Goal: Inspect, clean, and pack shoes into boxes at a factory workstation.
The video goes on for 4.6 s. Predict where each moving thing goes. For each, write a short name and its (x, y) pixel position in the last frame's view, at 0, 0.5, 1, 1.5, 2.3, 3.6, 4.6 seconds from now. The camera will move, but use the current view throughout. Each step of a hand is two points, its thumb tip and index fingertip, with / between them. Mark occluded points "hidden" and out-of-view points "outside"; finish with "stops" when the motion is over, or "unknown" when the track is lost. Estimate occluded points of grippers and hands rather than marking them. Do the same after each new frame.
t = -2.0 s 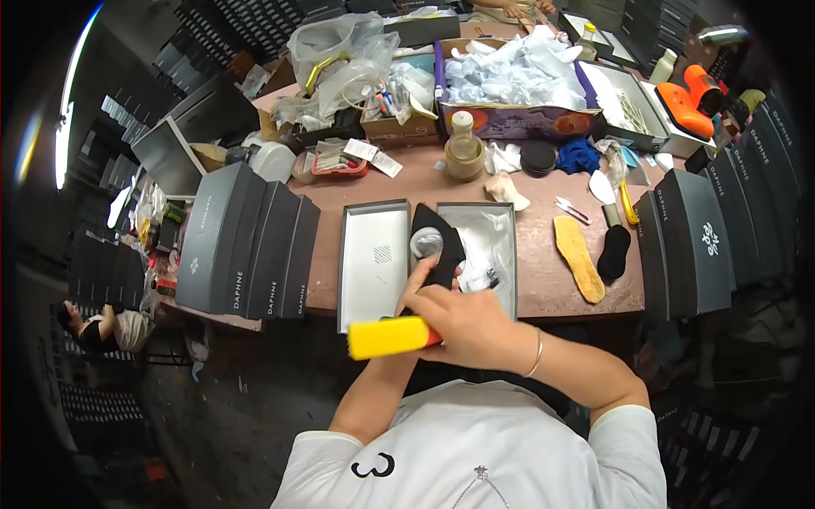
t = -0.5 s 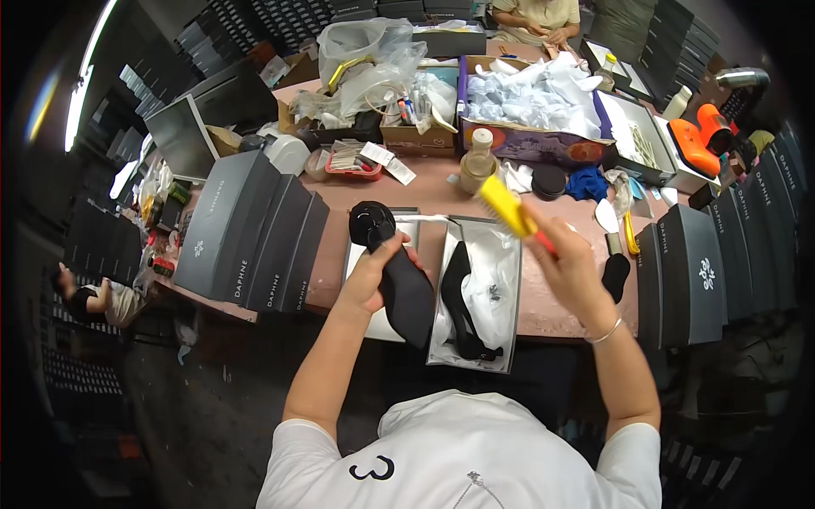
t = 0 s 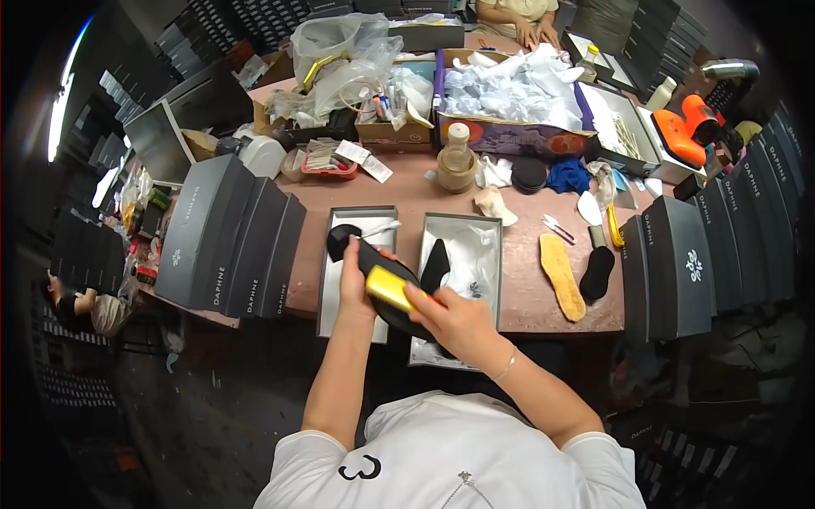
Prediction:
yellow brush with red handle: (401, 295) (404, 294) (510, 230) (453, 285) (547, 232) (547, 232) (560, 222)
black pointed high-heel shoe: (379, 277) (378, 279) (361, 268) (365, 256) stops
black pointed high-heel shoe: (436, 270) (436, 270) (436, 270) (436, 270) (456, 282) (455, 310) (460, 270)
left hand: (358, 237)/(379, 250) (360, 267)/(382, 254) (370, 270)/(381, 269) (441, 321)/(447, 312) (428, 306)/(437, 292) (441, 298)/(455, 295) (479, 288)/(453, 257)
right hand: (419, 320)/(412, 293) (429, 335)/(422, 304) (510, 251)/(513, 232) (459, 295)/(452, 289) (466, 269)/(496, 222) (458, 313)/(458, 305) (560, 230)/(565, 206)

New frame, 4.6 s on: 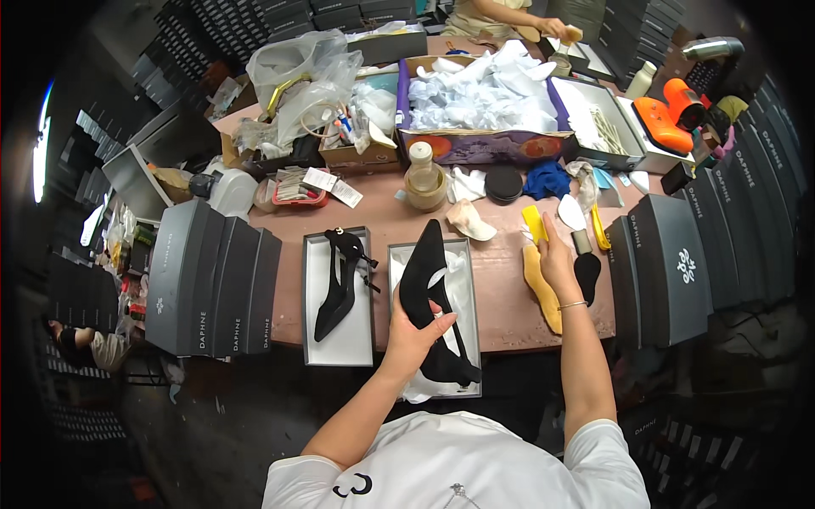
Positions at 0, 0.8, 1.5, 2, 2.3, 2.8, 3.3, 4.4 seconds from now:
yellow brush with red handle: (537, 232) (502, 214) (472, 248) (495, 248) (401, 334) (462, 262) (466, 277) (525, 204)
black pointed high-heel shoe: (429, 300) (419, 347) (402, 327) (406, 319) (415, 290) (417, 324) (418, 313) (425, 276)
left hand: (451, 317)/(423, 286) (418, 341)/(417, 331) (401, 314)/(414, 319) (410, 306)/(421, 312) (401, 303)/(408, 286) (452, 347)/(439, 299) (431, 338)/(431, 294) (438, 308)/(434, 296)
right hand: (538, 241)/(541, 214) (495, 256)/(475, 235) (481, 270)/(474, 250) (494, 279)/(491, 247) (406, 368)/(404, 332) (448, 295)/(448, 283) (457, 319)/(449, 284) (517, 237)/(521, 209)

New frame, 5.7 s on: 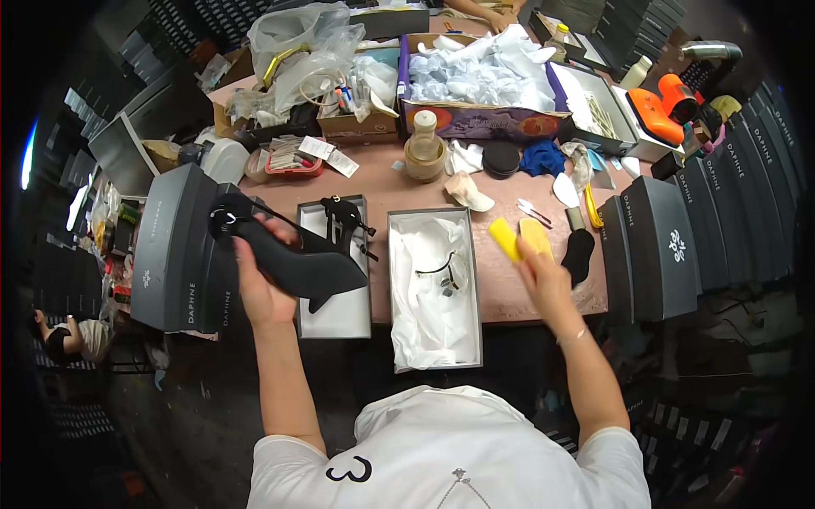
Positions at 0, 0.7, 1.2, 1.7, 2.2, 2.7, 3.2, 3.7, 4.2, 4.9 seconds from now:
yellow brush with red handle: (511, 247) (502, 231) stops
black pointed high-heel shoe: (290, 261) (423, 293) (418, 298) stops
thin black ankle strap with buckle: (439, 268) (472, 276) (451, 285) (456, 312) (395, 286) (408, 317) (424, 333) (447, 342) (443, 352) (451, 342)
left hand: (239, 240)/(263, 219) (411, 312)/(434, 295) (441, 293)/(456, 288) (449, 313)/(449, 305) (384, 300)/(386, 286) (394, 324)/(400, 311) (411, 347)/(408, 332) (425, 348)/(427, 338) (434, 357)/(437, 342) (437, 358)/(443, 333)
right hand: (509, 273)/(511, 247) (502, 239)/(500, 238) (459, 294)/(449, 282) (459, 316)/(456, 303) (398, 300)/(403, 286) (411, 319)/(404, 329) (423, 345)/(421, 335) (455, 351)/(455, 345) (443, 360)/(452, 355) (452, 355)/(452, 335)

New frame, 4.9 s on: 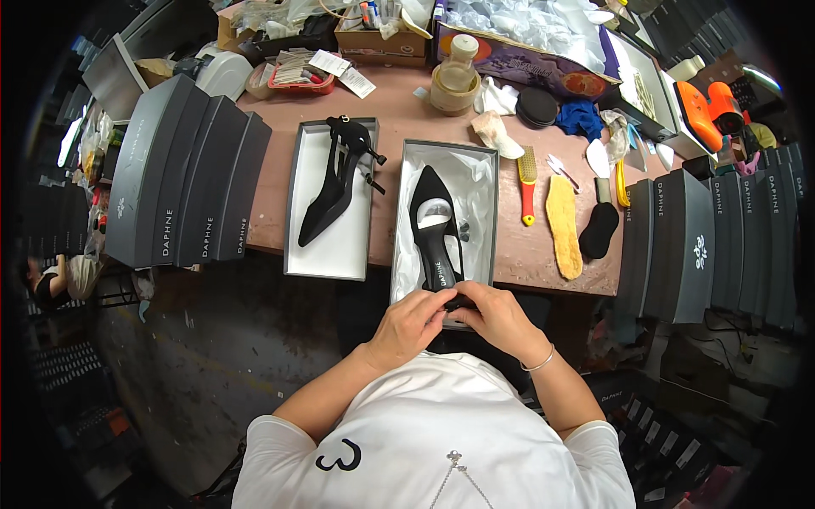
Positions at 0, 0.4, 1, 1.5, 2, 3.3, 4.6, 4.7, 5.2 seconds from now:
yellow brush with red handle: (527, 185) (527, 185) (527, 185) (527, 185) (527, 185) (495, 270) (483, 162) (474, 109) (416, 212)
black pointed high-heel shoe: (334, 186) (334, 186) (334, 186) (334, 186) (334, 186) (334, 186) (352, 159) (344, 175) (350, 188)
black pointed high-heel shoe: (437, 238) (438, 241) (394, 228) (351, 237) (374, 294) (379, 192) (456, 217) stops
thin black ankle strap with buckle: (455, 299) (423, 296) (438, 275) hidden hidden hidden (484, 318) stops
left hand: (438, 316)/(450, 289) (394, 291)/(402, 279) (386, 249)/(444, 262) (417, 263)/(429, 255) (376, 235)/(426, 243) (368, 188)/(383, 179) (350, 202)/(338, 184) (337, 220)/(333, 205) (318, 252)/(321, 232)
right hand: (455, 315)/(459, 293) (454, 323)/(462, 298) (443, 333)/(433, 328) (468, 314)/(493, 245) (410, 287)/(407, 263) (498, 298)/(501, 264) (467, 188)/(470, 185) (456, 148)/(459, 144) (419, 254)/(410, 222)

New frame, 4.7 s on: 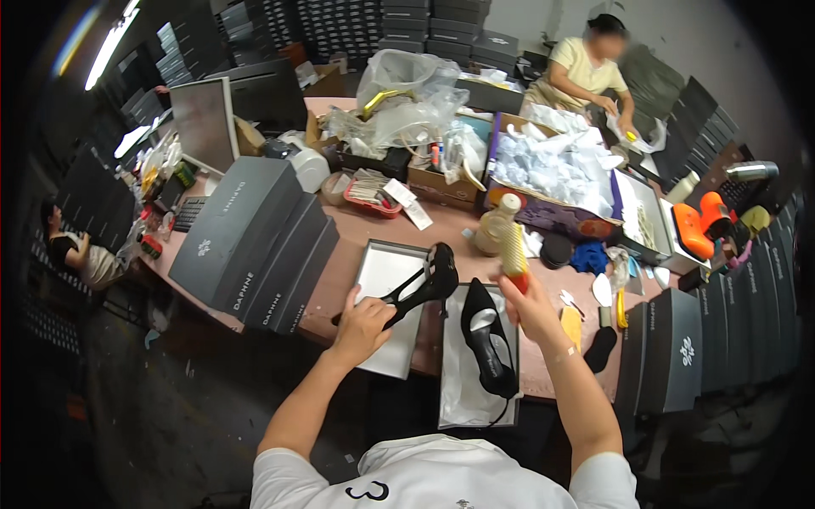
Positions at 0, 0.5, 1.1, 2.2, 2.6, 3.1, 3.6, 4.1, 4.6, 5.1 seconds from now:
yellow brush with red handle: (514, 261) (468, 327) (482, 337) (533, 349) stops
black pointed high-heel shoe: (405, 293) (416, 306) (395, 380) (416, 351) (432, 373) (420, 373) (391, 338) (508, 318) (555, 331) (559, 331)
black pointed high-heel shoe: (488, 338) (488, 338) (488, 338) (488, 338) (488, 338) (488, 338) (488, 338) (488, 338) (496, 336) (504, 347)
left hand: (389, 327)/(390, 315) (379, 348)/(381, 333) (403, 350)/(426, 355) (410, 335)/(432, 339) (428, 363)/(440, 352) (416, 357)/(429, 350) (428, 349)/(443, 354) (450, 389)/(459, 401) (500, 404)/(498, 385) (499, 385)/(504, 377)
right hand: (495, 285)/(496, 282) (457, 361)/(453, 337) (468, 372)/(487, 330) (484, 364)/(501, 311) (438, 376)/(437, 333) (449, 376)/(445, 336) (459, 406)/(470, 351) (551, 376)/(557, 375) (541, 388)/(556, 365) (490, 420)/(517, 370)

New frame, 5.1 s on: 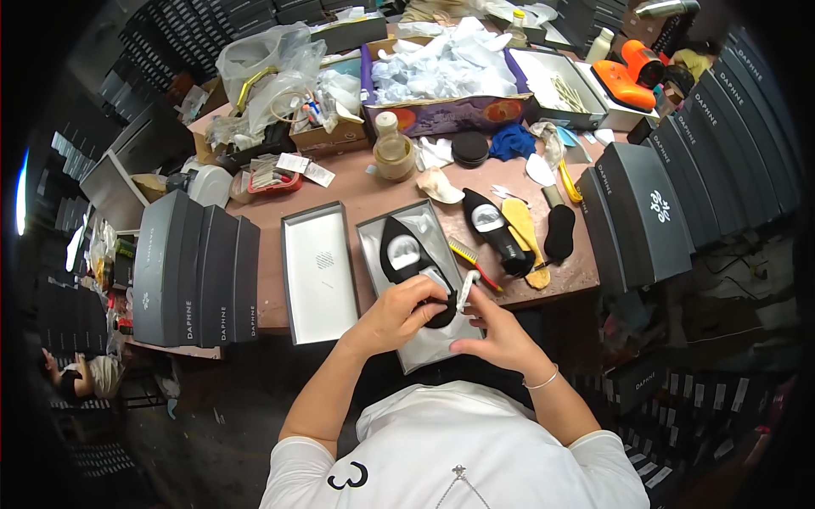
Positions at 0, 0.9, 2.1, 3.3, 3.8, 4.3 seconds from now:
black pointed high-heel shoe: (415, 270) (515, 304) (475, 252) (321, 269) stops
white translucent shoe bag: (428, 331) (418, 282) (426, 235) (319, 267) stops
white translucent shoe bag: hidden hidden (400, 281) (400, 281) (400, 281) (409, 309)
left hand: (441, 311)/(443, 300) (412, 221)/(413, 216) (387, 243)/(412, 209) (301, 299)/(299, 288) (415, 353)/(405, 330) (384, 316)/(388, 294)
right hand: (450, 351)/(462, 287) (530, 359)/(527, 337) (542, 255)/(506, 248) (367, 319)/(358, 302) (437, 330)/(435, 323) (425, 301)/(431, 295)

